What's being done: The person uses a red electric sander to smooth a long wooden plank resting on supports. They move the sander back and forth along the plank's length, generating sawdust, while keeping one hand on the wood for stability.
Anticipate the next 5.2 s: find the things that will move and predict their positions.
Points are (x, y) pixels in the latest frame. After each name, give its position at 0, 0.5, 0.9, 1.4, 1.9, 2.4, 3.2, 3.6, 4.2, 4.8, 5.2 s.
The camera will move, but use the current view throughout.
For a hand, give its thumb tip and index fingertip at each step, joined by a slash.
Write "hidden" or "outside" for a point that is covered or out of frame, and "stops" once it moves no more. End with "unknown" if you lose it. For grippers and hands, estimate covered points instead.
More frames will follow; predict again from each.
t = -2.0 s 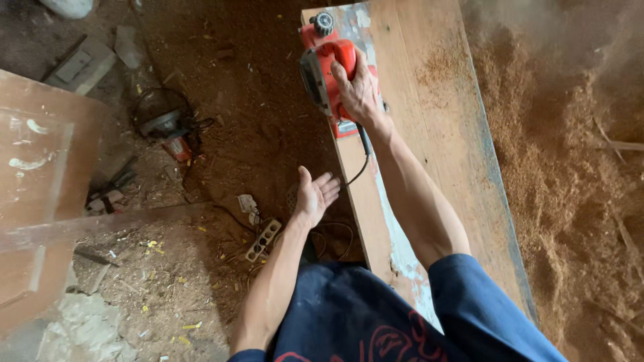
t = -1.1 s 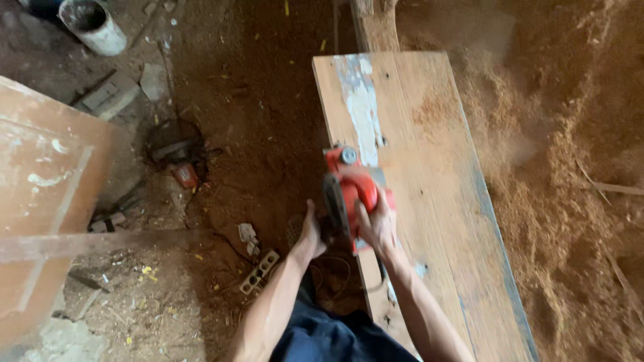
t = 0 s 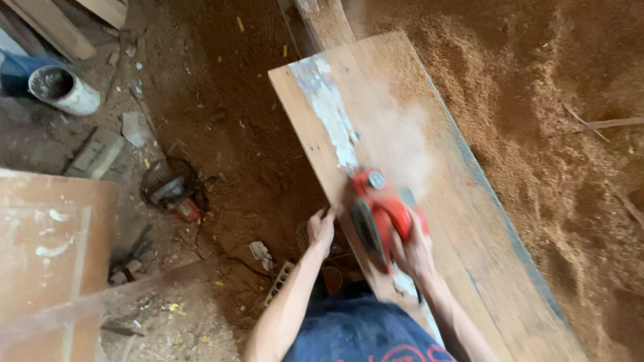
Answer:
red electric sander: (384, 219) (395, 173) (354, 67) (375, 122) (422, 185) (348, 41) (441, 207) (407, 137) (352, 15) (435, 149) (428, 97)
left hand: (334, 207)/(333, 208) (344, 193)/(339, 196) (357, 215)/(352, 213) (346, 193)/(319, 171) (360, 168)/(335, 141) (361, 172)/(334, 150) (349, 153)/(319, 128) (349, 145)/(322, 118) (363, 155)/(335, 127) (354, 144)/(327, 115) (357, 131)/(330, 106)
right hand: (394, 230)/(405, 205) (400, 177)/(410, 152) (350, 55)/(360, 36) (379, 122)/(390, 97) (428, 193)/(442, 170) (346, 26)/(357, 13) (450, 219)/(463, 197) (414, 143)/(424, 121) outside (441, 154)/(455, 137) (435, 95)/(445, 85)

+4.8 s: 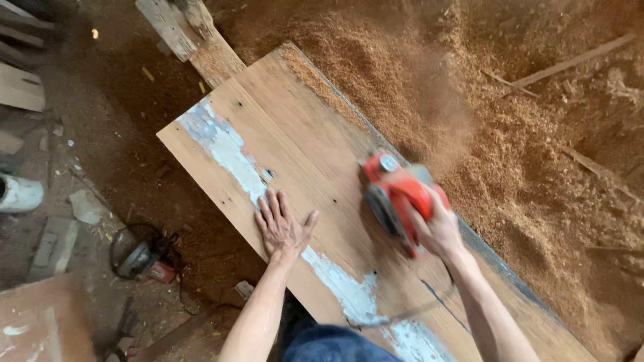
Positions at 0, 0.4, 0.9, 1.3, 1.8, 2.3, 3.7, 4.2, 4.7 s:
red electric sander: (401, 203) (378, 141) (278, 45) (331, 173) (315, 167) (226, 88) (292, 197) (398, 308) (310, 223)
left hand: (315, 212)/(278, 190) (314, 198)/(278, 178) (329, 197)/(294, 179) (299, 193)/(275, 178) (306, 208)/(282, 184) (313, 200)/(292, 188) (287, 236)/(263, 222) (316, 288)/(307, 279) (325, 297)/(317, 292)
right hand: (408, 209)/(418, 184) (384, 139)/(392, 122) (265, 30)/(271, 10) (343, 176)/(341, 153) (323, 166)/(325, 144) (212, 73)/(220, 59) (282, 193)/(286, 169) (413, 320)/(406, 291) (311, 219)/(313, 197)

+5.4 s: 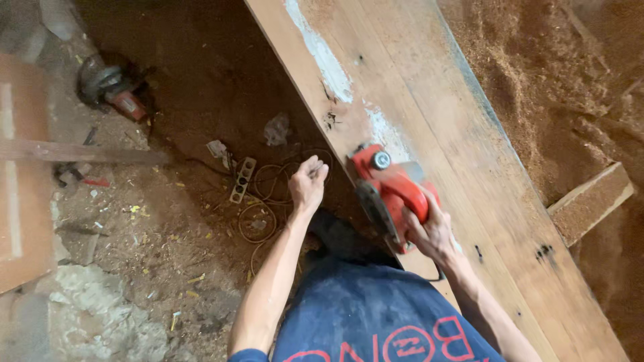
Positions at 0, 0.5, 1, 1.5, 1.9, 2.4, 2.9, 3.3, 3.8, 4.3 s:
red electric sander: (394, 199) (372, 94) (423, 210) (422, 97) (435, 156) (449, 194) (450, 118) (426, 255) (434, 92) (418, 243)
left hand: (325, 165)/(316, 155) (341, 150)/(329, 139) (348, 155)/(344, 132) (367, 153)/(355, 129) (367, 152)/(349, 128) (368, 153)/(353, 129) (362, 154)/(350, 132) (363, 150)/(354, 129) (364, 155)/(355, 135) (359, 150)/(361, 132)
right hand: (405, 208)/(414, 183) (380, 86)/(391, 66) (429, 226)/(449, 204) (424, 93)/(442, 75) (437, 162)/(461, 138) (452, 205)/(469, 189) (448, 113)/(465, 99) (424, 278)/(440, 254) (433, 80)/(451, 65) (413, 262)/(431, 238)

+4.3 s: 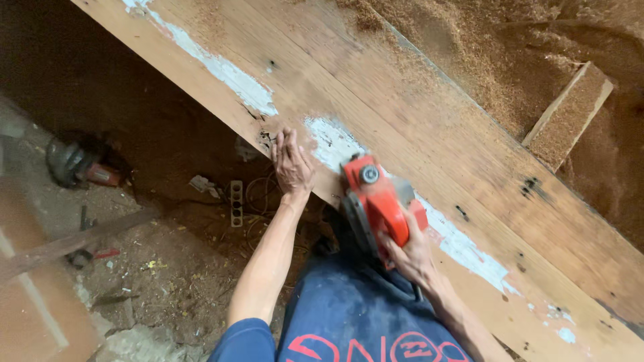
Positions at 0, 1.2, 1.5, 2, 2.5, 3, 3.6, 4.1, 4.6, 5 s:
red electric sander: (382, 213) (392, 243) (397, 249) (373, 83) (418, 198) (414, 98) (434, 143) (420, 178) (380, 108) (387, 140)
left hand: (299, 145)/(292, 128) (307, 149)/(298, 132) (320, 155)/(298, 135) (323, 150)/(295, 131) (350, 152)/(321, 130) (358, 157)/(325, 135) (355, 155)/(323, 133) (347, 155)/(322, 135) (330, 156)/(313, 139) (327, 152)/(313, 133)
right hand: (383, 233)/(393, 204) (395, 269)/(412, 241) (398, 272)/(415, 247) (368, 80)/(388, 55) (411, 210)/(434, 190) (410, 95)/(430, 70) (429, 146)/(451, 129) (417, 196)/(432, 174) (377, 110)/(385, 89) (393, 148)/(396, 126)

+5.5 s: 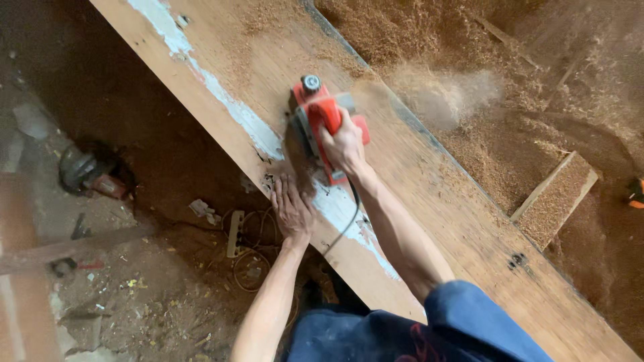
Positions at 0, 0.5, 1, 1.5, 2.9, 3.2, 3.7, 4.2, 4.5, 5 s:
red electric sander: (324, 129) (367, 217) (347, 87) (392, 260) (463, 232) (483, 332) (511, 343) outside outside (496, 317)
left hand: (305, 194)/(288, 176) (303, 190)/(284, 175) (303, 194)/(284, 179) (301, 196)/(282, 182) (389, 275)/(369, 248) (389, 286)/(367, 259) (443, 323)/(421, 294) (415, 310)/(411, 287) (412, 316)/(417, 298) (426, 320)/(421, 301)
right hand: (322, 126)/(331, 107) (368, 233)/(380, 208) (339, 80)/(354, 56) (391, 282)/(409, 260) (460, 229)/(487, 215) (478, 338)/(509, 321) (508, 349)/(534, 331) outside outside (488, 320)/(521, 299)

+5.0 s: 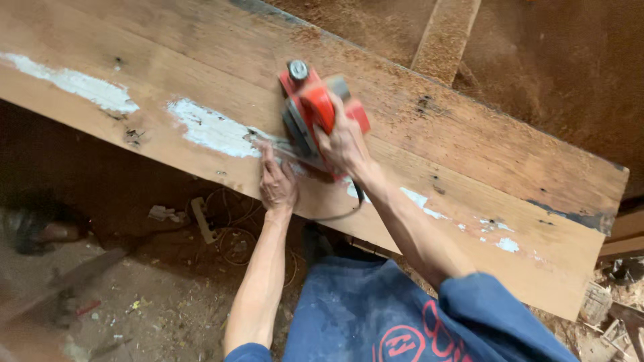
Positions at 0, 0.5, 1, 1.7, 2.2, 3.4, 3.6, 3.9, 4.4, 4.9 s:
red electric sander: (320, 119) (358, 132) (379, 167) (389, 149) (348, 98) (327, 71) (400, 174) (425, 236) (382, 98) (422, 238)
left hand: (284, 162)/(266, 144) (311, 153)/(283, 134) (315, 154)/(286, 134) (314, 159)/(285, 142) (314, 152)/(292, 132) (308, 155)/(291, 142) (324, 165)/(306, 148) (342, 172)/(322, 153) (342, 173)/(323, 155) (336, 176)/(324, 159)
right hand: (317, 126)/(329, 89) (356, 136)/(371, 111) (375, 184)/(394, 155) (385, 154)/(404, 128) (339, 100)/(353, 69) (323, 81)/(331, 48) (399, 191)/(413, 163) (426, 262)/(444, 238) (376, 95)/(392, 69) (421, 262)/(432, 233)

